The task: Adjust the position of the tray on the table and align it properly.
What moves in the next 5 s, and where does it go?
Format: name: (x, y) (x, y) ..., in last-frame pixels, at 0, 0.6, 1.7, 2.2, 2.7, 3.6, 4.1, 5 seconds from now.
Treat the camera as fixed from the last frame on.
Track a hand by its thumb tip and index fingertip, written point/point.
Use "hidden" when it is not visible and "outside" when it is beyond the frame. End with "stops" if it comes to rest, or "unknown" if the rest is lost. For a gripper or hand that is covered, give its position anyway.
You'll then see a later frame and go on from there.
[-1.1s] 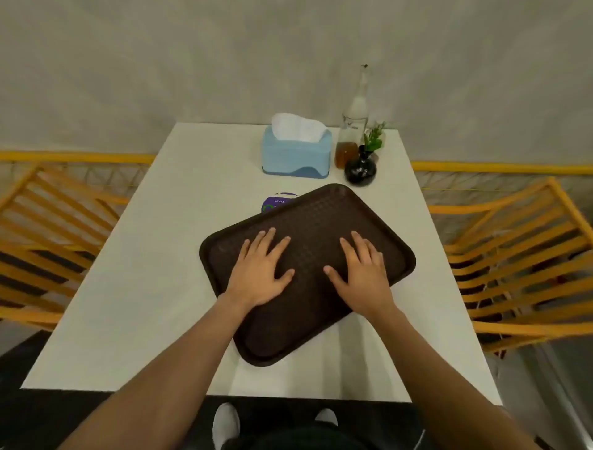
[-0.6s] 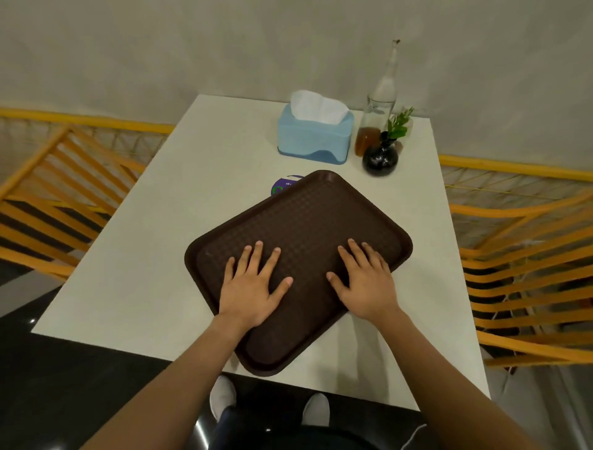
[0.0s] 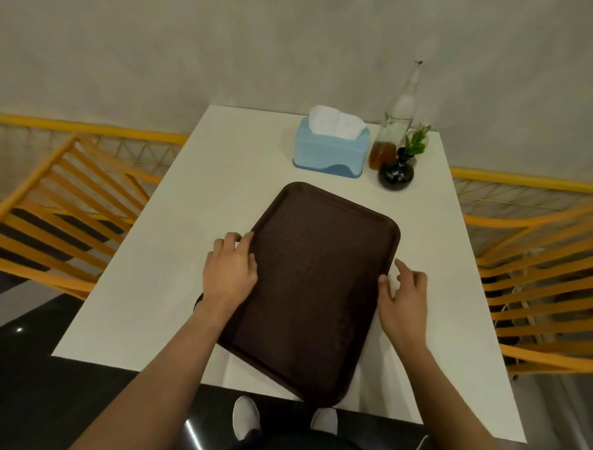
dark brown plastic tray: (306, 283) (286, 273) (211, 241) (205, 236) (209, 242) (214, 228) (214, 231) (210, 232)
left hand: (251, 256)/(248, 237) (213, 272)/(211, 252) (134, 235)/(135, 218) (134, 236)/(135, 214) (138, 242)/(140, 220) (146, 227)/(148, 206) (145, 230)/(147, 208) (145, 220)/(142, 203)
right hand: (383, 277)/(396, 262) (353, 265)/(360, 251) (264, 231)/(276, 216) (245, 244)/(267, 226) (243, 262)/(273, 242) (247, 244)/(276, 225) (248, 248)/(276, 229) (249, 240)/(284, 228)

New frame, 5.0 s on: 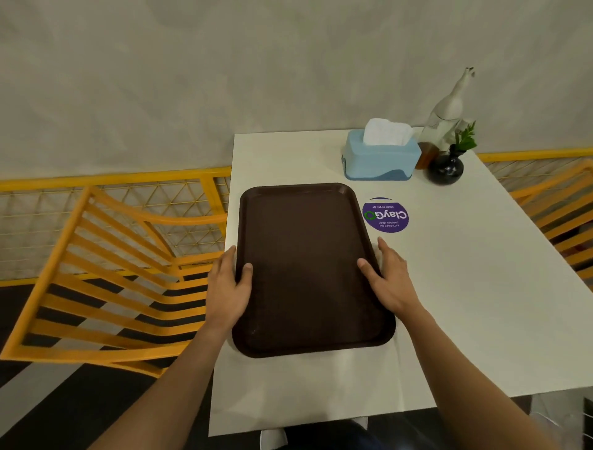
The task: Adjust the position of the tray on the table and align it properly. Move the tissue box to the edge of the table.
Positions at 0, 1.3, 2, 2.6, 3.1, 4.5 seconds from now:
dark brown plastic tray: (306, 261) (300, 236) stops
light blue tissue box: (381, 155) (382, 155) (355, 137) (289, 131) (265, 145) (264, 131)
left hand: (249, 263)/(233, 247) (374, 166)/(342, 147) (342, 150)/(325, 131) (274, 144)/(259, 125) (250, 156)/(235, 140) (249, 154)/(234, 142)
right hand: (362, 259)/(380, 240) (403, 170)/(412, 151) (373, 154)/(385, 143) (307, 144)/(323, 132) (281, 154)/(295, 142) (280, 148)/(288, 140)

